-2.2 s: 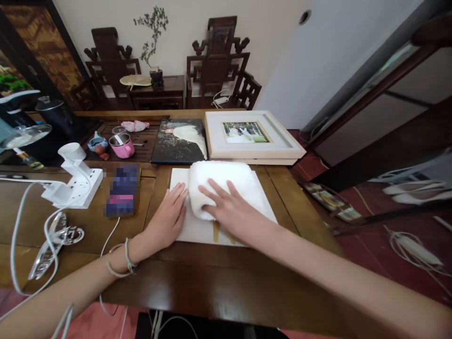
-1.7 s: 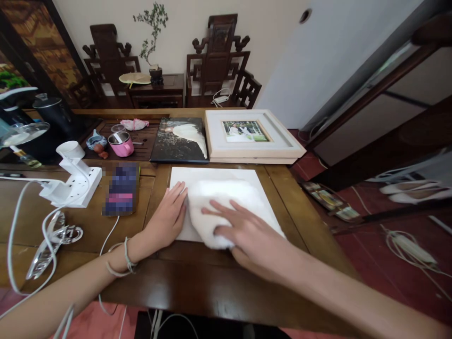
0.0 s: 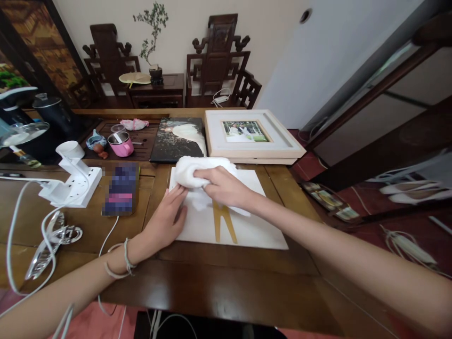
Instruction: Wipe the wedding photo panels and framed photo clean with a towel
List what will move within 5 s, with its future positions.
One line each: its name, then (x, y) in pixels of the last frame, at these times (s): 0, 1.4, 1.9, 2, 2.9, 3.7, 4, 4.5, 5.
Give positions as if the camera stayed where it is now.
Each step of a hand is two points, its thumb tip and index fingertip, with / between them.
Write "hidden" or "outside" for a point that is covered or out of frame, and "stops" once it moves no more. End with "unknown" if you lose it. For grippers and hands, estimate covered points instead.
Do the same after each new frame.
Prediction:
white fluffy towel: (206, 179) (255, 188) (254, 187) (254, 184) (248, 207) (241, 247) (240, 179) (233, 225) (232, 237)
right hand: (211, 189)/(201, 192) (276, 212)/(256, 212) (268, 211)/(248, 206) (264, 212)/(245, 210) (258, 242)/(226, 235) (234, 281)/(217, 277) (227, 207)/(216, 209) (229, 260)/(209, 256) (218, 270)/(207, 268)

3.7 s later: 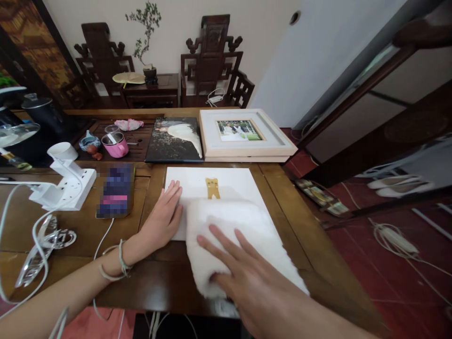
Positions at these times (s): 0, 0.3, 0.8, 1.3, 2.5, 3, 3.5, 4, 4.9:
white fluffy towel: (237, 245) (234, 178) (229, 223) (227, 235) (214, 188) (226, 211) (200, 179) (257, 203) (264, 217)
right hand: (230, 279)/(213, 276) (222, 205)/(212, 208) (225, 258)/(205, 255) (214, 269)/(203, 267) (200, 216)/(188, 210) (228, 241)/(210, 242) (198, 177)/(187, 182) (277, 218)/(252, 211) (303, 230)/(277, 233)

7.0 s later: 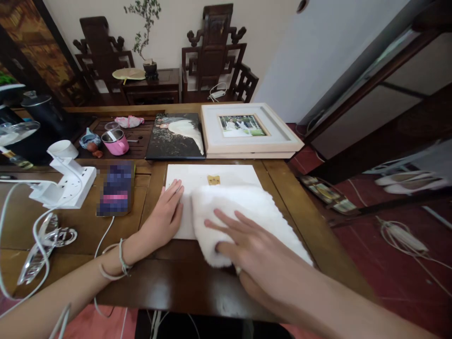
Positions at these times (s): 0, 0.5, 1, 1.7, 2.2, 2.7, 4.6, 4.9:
white fluffy towel: (240, 224) (223, 186) (221, 195) (226, 208) (206, 172) (261, 203) hidden (238, 206)
right hand: (244, 264)/(215, 257) (216, 215)/(198, 209) (221, 223)/(199, 217) (231, 234)/(209, 236) (201, 166)/(187, 171) (280, 208)/(256, 208) unknown

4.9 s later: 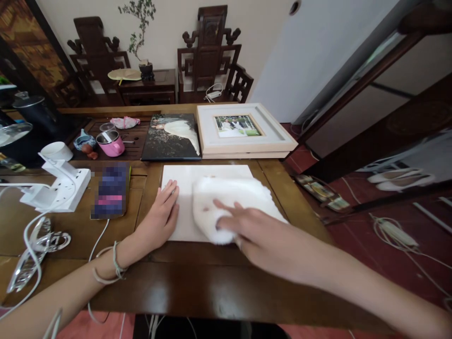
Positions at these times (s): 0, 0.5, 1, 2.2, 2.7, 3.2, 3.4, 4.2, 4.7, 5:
white fluffy towel: (233, 207) (218, 181) (224, 225) (204, 227) (204, 180) (240, 177) (257, 193) (249, 189) (247, 181) (263, 227)
left hand: (178, 205)/(186, 188) (177, 206)/(185, 187) (176, 206)/(184, 189) (167, 194)/(169, 174) (178, 207)/(184, 189) stops
right hand: (246, 239)/(217, 239) (224, 205)/(201, 203) (226, 261)/(201, 258) (220, 266)/(197, 274) (207, 180)/(204, 183) (236, 175)/(226, 177) (273, 209)/(253, 202) (264, 210)/(246, 203) (253, 195)/(242, 195) (289, 252)/(263, 249)

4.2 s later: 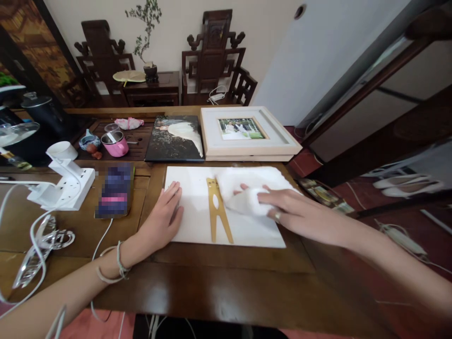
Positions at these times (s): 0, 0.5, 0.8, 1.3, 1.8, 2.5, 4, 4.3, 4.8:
white fluffy towel: (253, 191) (251, 183) (266, 230) (234, 183) (226, 195) (220, 203) hidden (325, 172) (239, 201)
right hand: (268, 213)/(249, 205) (256, 198)/(245, 197) (293, 256)/(266, 252) (230, 208)/(214, 208) (233, 219)/(214, 224) (227, 230)/(206, 228) unknown

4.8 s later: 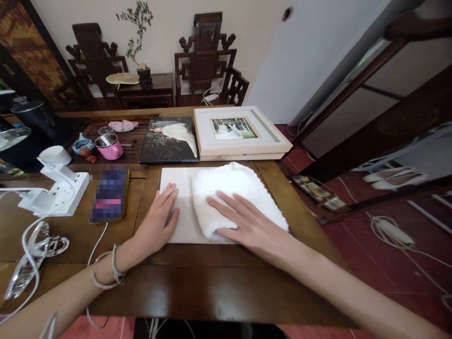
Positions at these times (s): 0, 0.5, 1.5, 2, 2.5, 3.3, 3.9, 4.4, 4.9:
white fluffy towel: (233, 201) (236, 193) (242, 180) (244, 191) (239, 205) (228, 232) (220, 227) (205, 178) (270, 237)
left hand: (178, 209)/(183, 191) (177, 210)/(183, 191) (178, 210)/(182, 192) (177, 210)/(182, 193) (177, 210)/(182, 192) (177, 210)/(183, 192) (172, 203)/(178, 183) (178, 208)/(185, 192) (174, 204)/(172, 181)

